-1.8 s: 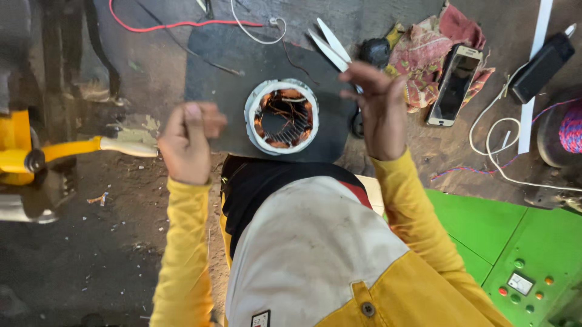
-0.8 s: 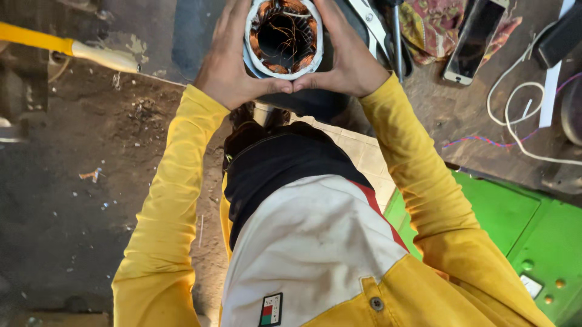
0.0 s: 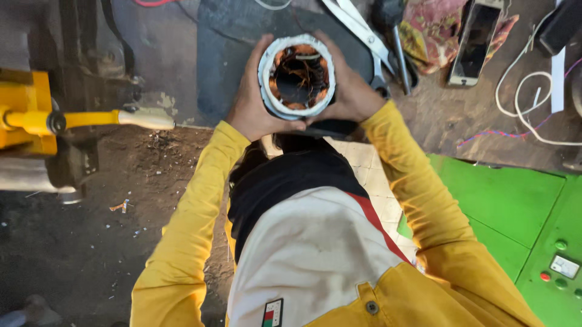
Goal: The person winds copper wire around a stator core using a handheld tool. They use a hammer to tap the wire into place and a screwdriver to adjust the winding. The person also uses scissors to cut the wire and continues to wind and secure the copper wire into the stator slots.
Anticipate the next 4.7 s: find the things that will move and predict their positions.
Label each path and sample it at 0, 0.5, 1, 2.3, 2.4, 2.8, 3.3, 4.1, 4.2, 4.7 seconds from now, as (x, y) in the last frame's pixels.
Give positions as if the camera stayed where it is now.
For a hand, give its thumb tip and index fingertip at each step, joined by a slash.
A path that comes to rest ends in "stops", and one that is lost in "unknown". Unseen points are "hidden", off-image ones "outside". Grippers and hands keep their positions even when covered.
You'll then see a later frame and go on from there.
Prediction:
metal stator with copper windings and wire leads: (296, 77) (297, 104) (302, 108) (281, 83) stops
left hand: (305, 130)/(261, 40) (247, 99)/(284, 77) (276, 110)/(287, 81) (279, 135)/(246, 87) (280, 135)/(261, 107) (283, 125)/(280, 115) (279, 122)/(271, 104) (269, 121)/(268, 105) (270, 121)/(271, 109) (268, 120)/(262, 105)
right hand: (308, 128)/(318, 34) (335, 58)/(342, 73) (338, 64)/(331, 69) (322, 108)/(324, 79) (315, 123)/(314, 97) (297, 124)/(296, 113) (289, 121)/(282, 99) (283, 122)/(281, 98) (284, 124)/(283, 102) (287, 120)/(289, 108)

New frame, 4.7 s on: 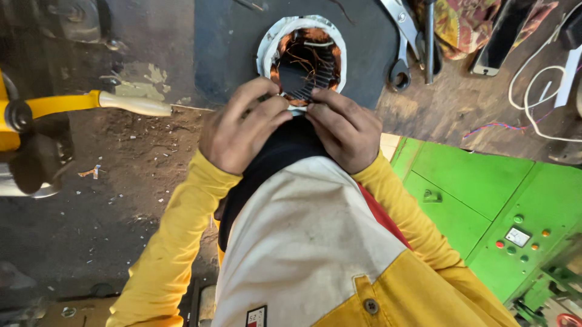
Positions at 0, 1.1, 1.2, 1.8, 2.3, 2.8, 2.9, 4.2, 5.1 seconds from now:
left hand: (288, 118)/(285, 102) (250, 1)/outside outside (306, 34)/(304, 9) (315, 37)/(316, 2) (316, 45)/(333, 9) (318, 47)/(335, 15) (347, 63)/(351, 45) (290, 17)/(295, 3)
right hand: (307, 118)/(314, 107) (437, 35)/(424, 0) (401, 12)/outside (317, 41)/(316, 7) (355, 19)/outside outside outside (355, 74)/(358, 72) (350, 59)/(364, 47)

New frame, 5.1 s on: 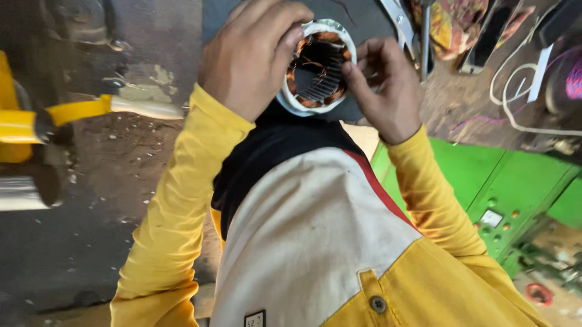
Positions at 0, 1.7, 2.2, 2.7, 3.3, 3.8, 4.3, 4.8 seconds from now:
left hand: (292, 36)/(298, 24) (282, 22)/(280, 14) (270, 45)/(265, 36) outside (295, 89)/(293, 75) (295, 101)/(300, 90) (308, 57)/(300, 25) (344, 42)/(337, 14)
right hand: (345, 68)/(357, 57) (314, 21)/(307, 2) (307, 26)/(291, 17) (320, 33)/(316, 23) (318, 90)/(317, 69) (316, 88)/(318, 76) (343, 59)/(337, 48) (316, 79)/(329, 57)

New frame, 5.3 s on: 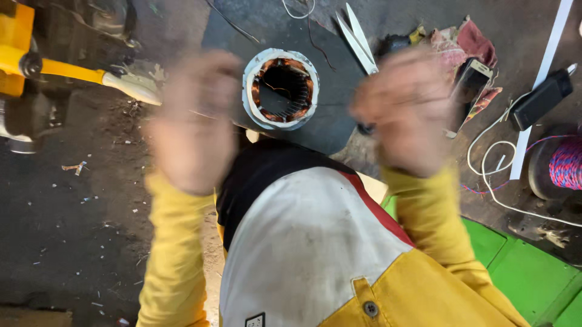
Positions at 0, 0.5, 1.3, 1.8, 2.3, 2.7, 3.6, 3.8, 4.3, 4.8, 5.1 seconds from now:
left hand: (232, 98)/(229, 71) (284, 111)/(294, 97) (127, 8)/outside (282, 92)/(295, 76) (285, 14)/(292, 24) (224, 29)/outside (259, 69)/(258, 58) (259, 66)/(264, 54) (260, 58)/(256, 45) (271, 133)/(283, 116) (259, 153)/(270, 144)
right hand: (393, 97)/(391, 92) (526, 134)/(510, 126) (324, 118)/(322, 106) (360, 157)/(347, 143) (391, 130)/(374, 106) (313, 70)/(306, 48) (351, 50)/(348, 46) (318, 81)/(315, 71) (303, 98)/(308, 85) (347, 128)/(332, 118) (390, 133)/(375, 125)

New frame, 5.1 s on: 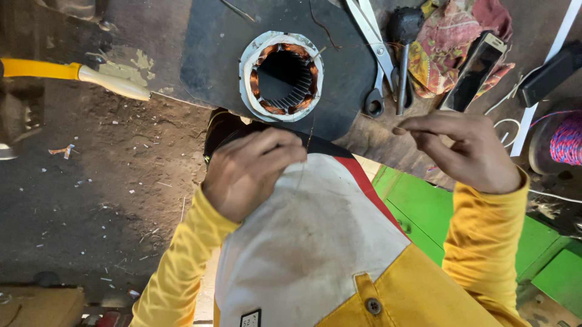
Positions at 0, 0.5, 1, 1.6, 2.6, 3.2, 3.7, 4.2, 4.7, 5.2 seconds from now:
left hand: (284, 162)/(299, 154) (305, 269)/(315, 269) (302, 112)/(307, 90) (342, 169)/(347, 162) (308, 125)/(323, 99) (258, 93)/(254, 89) (155, 120)/(156, 111) (276, 136)/(294, 120) (134, 136)/(133, 133) (157, 175)/(151, 163)
right hand: (422, 137)/(405, 126) (480, 145)/(461, 137) (550, 125)/(539, 122) (426, 98)/(420, 89) (423, 145)/(419, 142) (385, 121)/(386, 100) (373, 125)/(373, 117) (496, 128)/(505, 95) (314, 112)/(314, 103) (315, 120)/(306, 107)

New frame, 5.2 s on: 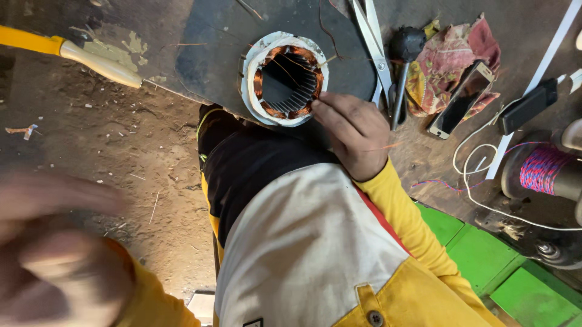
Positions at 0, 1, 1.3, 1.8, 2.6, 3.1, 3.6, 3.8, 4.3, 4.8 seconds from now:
left hand: (160, 161)/(155, 146) (311, 111)/(302, 85) (290, 123)/(293, 110) (295, 182)/(296, 166) (307, 185)/(313, 167) (313, 160)/(306, 138) (320, 135)/(314, 104) (329, 139)/(319, 110) (329, 110)/(316, 107) (314, 112)/(302, 102)
right hand: (323, 118)/(318, 103) (328, 130)/(324, 128) (322, 89)/(318, 76) (353, 77)/(360, 74) (361, 77)/(366, 75) (363, 72)/(365, 68) (366, 94)/(357, 84) (349, 80)/(337, 77) (351, 74)/(345, 70) (354, 89)/(361, 69)

